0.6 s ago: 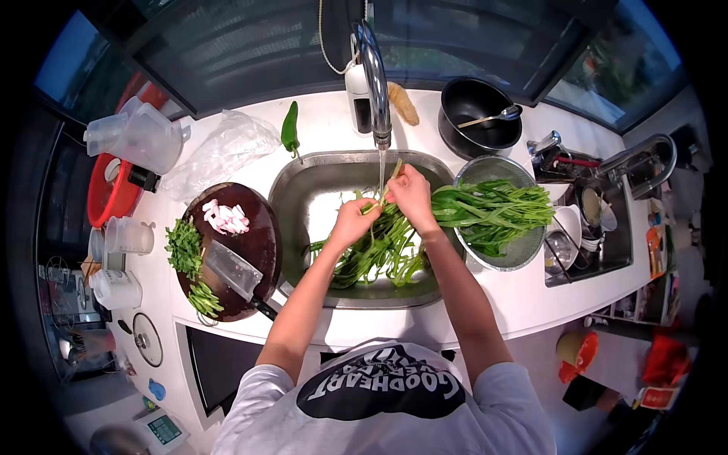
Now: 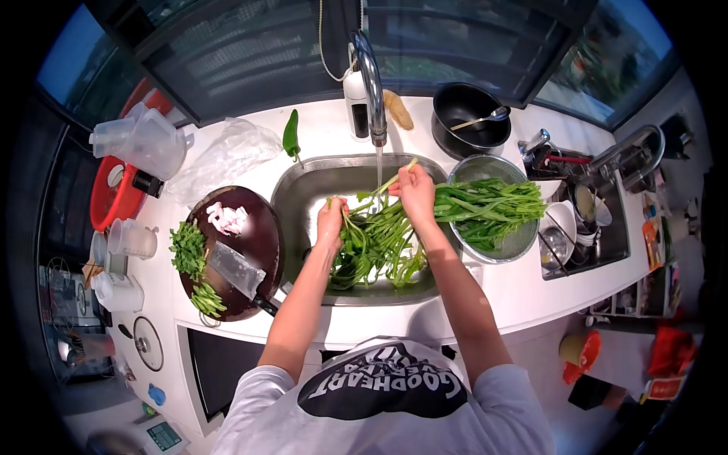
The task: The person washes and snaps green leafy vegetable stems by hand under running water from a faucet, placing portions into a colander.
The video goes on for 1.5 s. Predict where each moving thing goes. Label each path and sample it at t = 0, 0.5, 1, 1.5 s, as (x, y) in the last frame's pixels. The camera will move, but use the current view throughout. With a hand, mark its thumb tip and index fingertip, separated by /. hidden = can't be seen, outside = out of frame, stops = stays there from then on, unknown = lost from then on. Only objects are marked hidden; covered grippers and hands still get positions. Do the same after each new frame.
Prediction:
green leafy vegetable stem: (387, 185) (378, 187) (363, 197) (353, 203)
left hand: (342, 197)/(346, 200) (376, 195)/(375, 194) (372, 197)/(372, 196) (363, 202)/(364, 201)
right hand: (399, 170)/(398, 176) (383, 184)/(388, 191) (404, 234)/(410, 235) (393, 220)/(396, 217)

